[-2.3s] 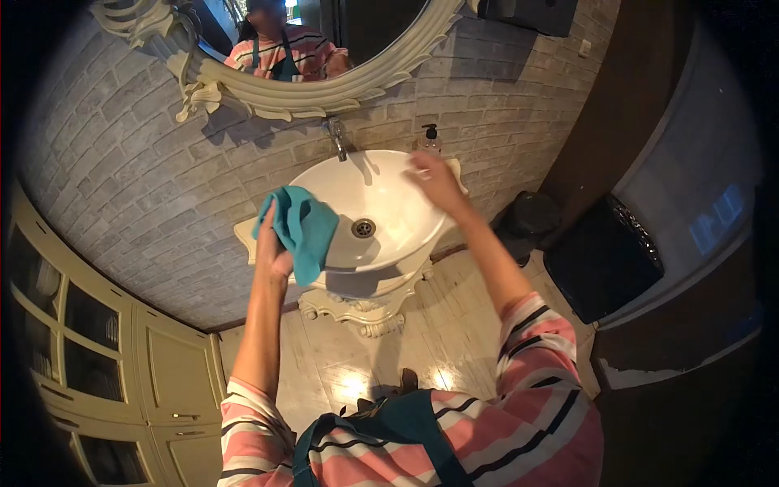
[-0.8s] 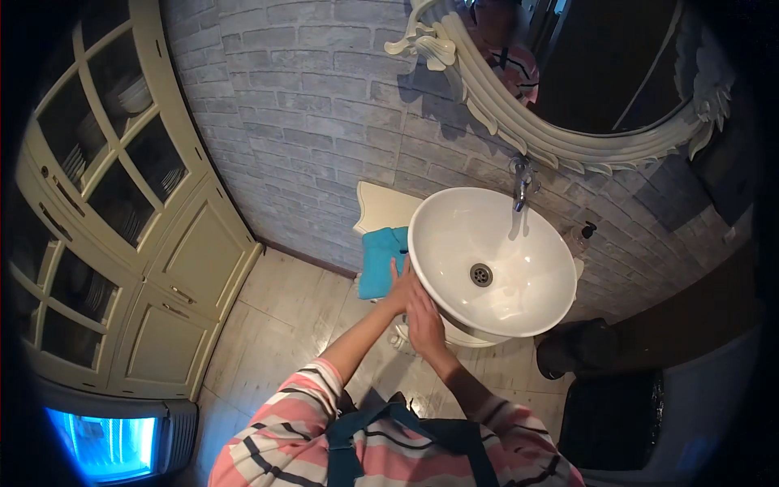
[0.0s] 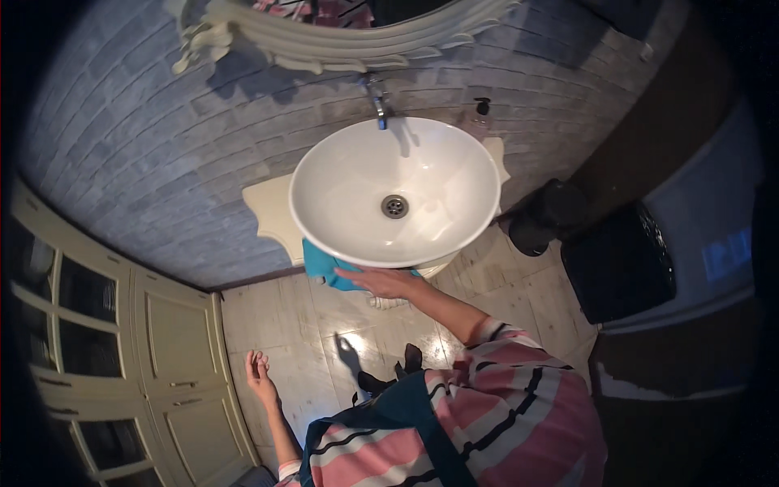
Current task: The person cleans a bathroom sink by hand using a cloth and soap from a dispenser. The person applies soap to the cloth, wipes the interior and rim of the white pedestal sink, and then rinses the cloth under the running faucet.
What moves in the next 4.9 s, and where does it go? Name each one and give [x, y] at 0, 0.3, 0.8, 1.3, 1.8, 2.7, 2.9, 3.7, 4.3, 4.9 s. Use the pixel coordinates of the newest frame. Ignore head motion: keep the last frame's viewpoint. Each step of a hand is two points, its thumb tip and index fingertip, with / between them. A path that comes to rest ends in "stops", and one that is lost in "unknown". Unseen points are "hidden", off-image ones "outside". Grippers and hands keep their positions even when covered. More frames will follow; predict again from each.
teal cleaning cloth: [326, 265] [418, 285] [491, 199] [485, 189] [492, 180] [472, 192] [470, 202] [503, 265] [385, 218] [385, 218]
clear pump bottle of pink soap: [478, 124] [478, 124] [478, 124] [476, 127] [486, 128] [508, 109] [469, 105] [303, 183] [358, 177] [427, 202]
left hand: [260, 361]/[253, 351] [253, 294]/[244, 271] [480, 150]/[458, 134] [483, 134]/[465, 117] [491, 127]/[474, 114] [495, 103]/[469, 74] [458, 94]/[430, 62] [292, 182]/[259, 167] [358, 171]/[322, 137] [412, 190]/[388, 154]
right hand: [359, 282]/[342, 268] [429, 280]/[412, 268] [491, 211]/[481, 201] [469, 197]/[467, 180] [477, 173]/[491, 159] [438, 179]/[431, 165] [444, 186]/[437, 173] [511, 245]/[499, 229] [396, 203]/[396, 127] [415, 215]/[392, 139]

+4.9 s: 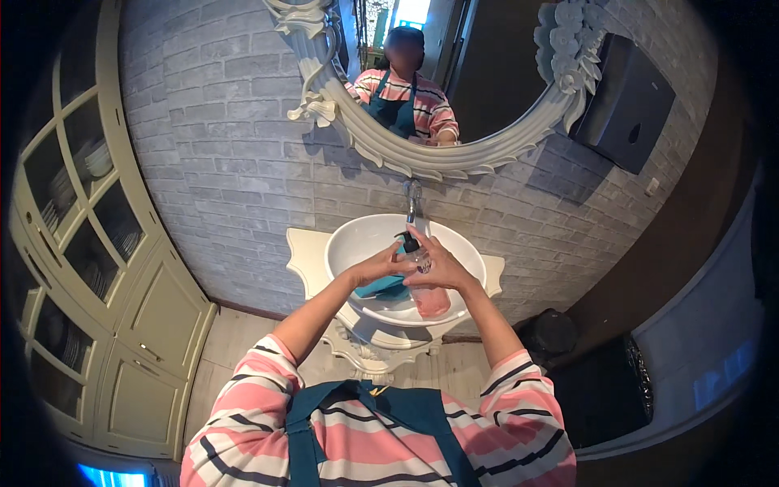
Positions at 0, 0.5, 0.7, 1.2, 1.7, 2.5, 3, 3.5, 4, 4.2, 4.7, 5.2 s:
clear pump bottle of pink soap: [424, 278] [449, 277] [444, 274] [450, 270] [454, 265] [460, 266] [450, 267] [456, 276] [460, 272] [456, 268] [455, 266] [506, 234]
left hand: [416, 267]/[409, 240] [364, 266]/[362, 248] [362, 266]/[362, 251] [362, 266]/[365, 255] [362, 268]/[366, 262] stops
right hand: [412, 284]/[414, 227] [428, 273]/[426, 240] [425, 267]/[423, 237] [428, 262]/[427, 229] [435, 251]/[440, 223] [440, 258]/[440, 225] [432, 256]/[436, 223] [437, 272]/[428, 242] [441, 267]/[435, 236] [438, 262]/[435, 229] [438, 256]/[440, 223] [506, 222]/[540, 206]

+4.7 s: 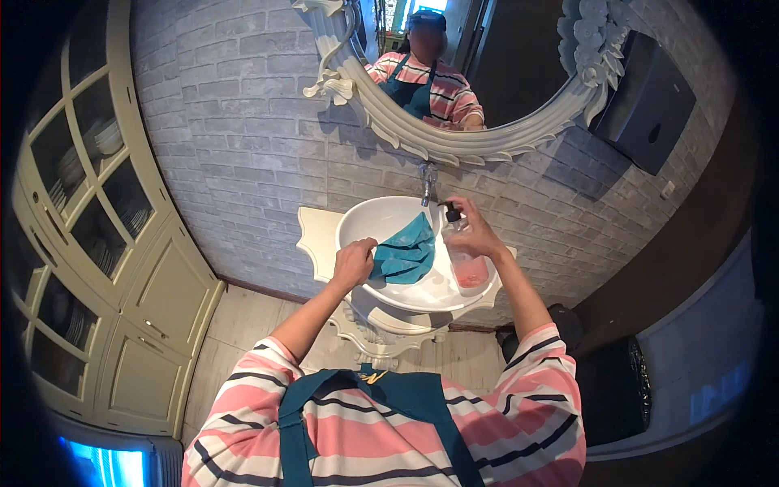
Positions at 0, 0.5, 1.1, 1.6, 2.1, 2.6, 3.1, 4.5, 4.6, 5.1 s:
teal cleaning cloth: [405, 253] [405, 253] [410, 251] [395, 263] [427, 244] [419, 244] [413, 248] [411, 251] [415, 252] [426, 251]
clear pump bottle of pink soap: [466, 252] [529, 222] [516, 236] [507, 246] stops
left hand: [370, 251]/[375, 245] [370, 252]/[373, 245] [400, 255]/[398, 257] [408, 242]/[420, 258] [414, 234]/[424, 237] [418, 235]/[423, 224] [415, 229]/[418, 238] [403, 234]/[413, 242] [394, 223]/[410, 234] [421, 237]/[427, 240]
right hand: [451, 241]/[454, 207] [521, 211]/[555, 196] [487, 225]/[514, 216] [395, 246]/[403, 235] [412, 231]/[419, 240] [426, 225]/[430, 231] [426, 216]/[440, 217] [399, 212]/[403, 209] [386, 212]/[394, 212] [426, 225]/[425, 234]

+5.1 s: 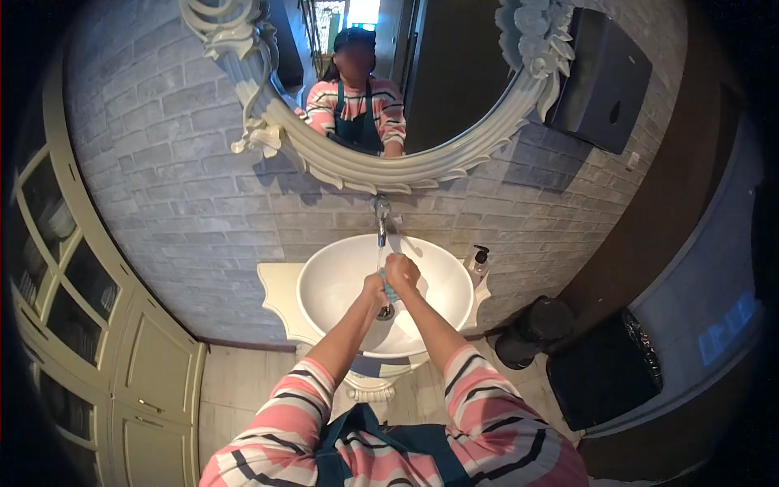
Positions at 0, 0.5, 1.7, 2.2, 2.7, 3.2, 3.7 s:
teal cleaning cloth: [388, 286] [385, 278] [389, 277] [410, 275] [368, 281] [367, 284] [387, 272]
left hand: [381, 271]/[387, 273] [381, 253]/[386, 259] [381, 256]/[391, 259] [395, 257]/[402, 261] [366, 263]/[372, 263] [372, 265]/[381, 270] [387, 272]/[391, 274]
right hand: [382, 261]/[383, 270] [386, 257]/[384, 272] [379, 251]/[387, 263] [386, 254]/[392, 260] [363, 274]/[370, 268] [380, 266]/[385, 275] [389, 254]/[394, 258]

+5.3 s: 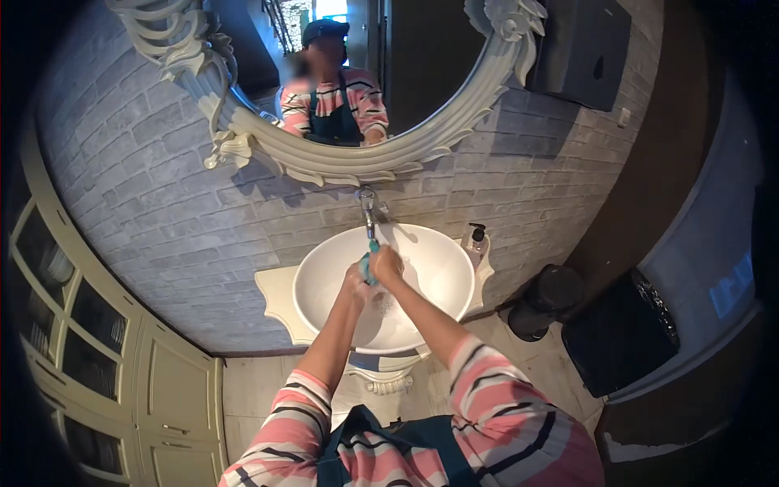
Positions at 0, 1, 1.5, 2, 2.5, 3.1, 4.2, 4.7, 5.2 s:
teal cleaning cloth: [369, 265] [380, 282] [375, 281] [374, 287] [370, 292] [372, 290] [361, 296] [373, 298] [372, 292]
left hand: [369, 255]/[376, 255] [376, 251]/[377, 250] [375, 238]/[380, 241] [383, 248]/[381, 256] [381, 266]/[378, 259] [366, 263]/[378, 243] [348, 273]/[343, 277] [364, 260]/[365, 267] [360, 239]/[366, 244]
right hand: [372, 259]/[379, 261] [369, 209]/[374, 204] [379, 204]/[377, 202] [378, 203]/[382, 204] [378, 248]/[380, 251] [379, 260]/[370, 240] [366, 250]/[364, 252] [354, 243]/[352, 244] [365, 247]/[362, 243]

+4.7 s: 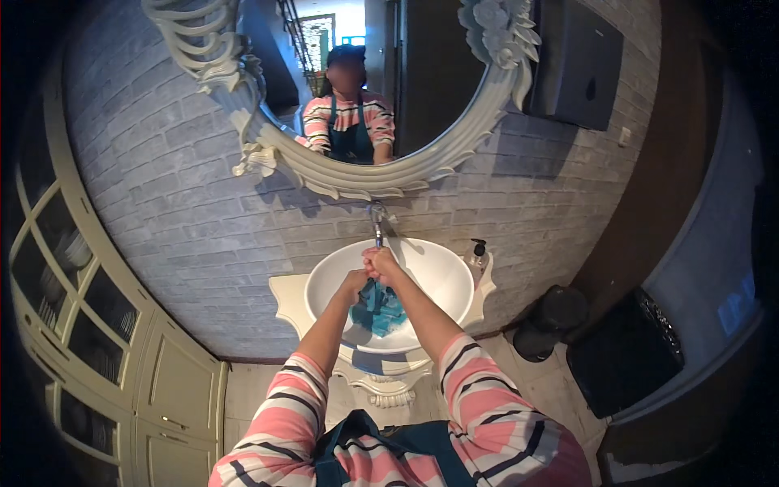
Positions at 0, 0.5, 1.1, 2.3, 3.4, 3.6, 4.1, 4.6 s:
teal cleaning cloth: [377, 307] [376, 300] [357, 268] [371, 283] [384, 296] [384, 305] [394, 303] [384, 275]
left hand: [371, 271]/[372, 278] [368, 251]/[373, 256] [360, 217]/[359, 235] [345, 241]/[355, 246] [362, 262]/[361, 276] [358, 276]/[359, 281] [393, 278]/[397, 271] [350, 259]/[353, 248]
right hand: [362, 254]/[360, 255] [372, 258]/[370, 255] [369, 256]/[365, 258] [371, 270]/[366, 262] [398, 266]/[395, 262] [378, 267]/[375, 259] [399, 266]/[393, 261] [412, 234]/[411, 228]

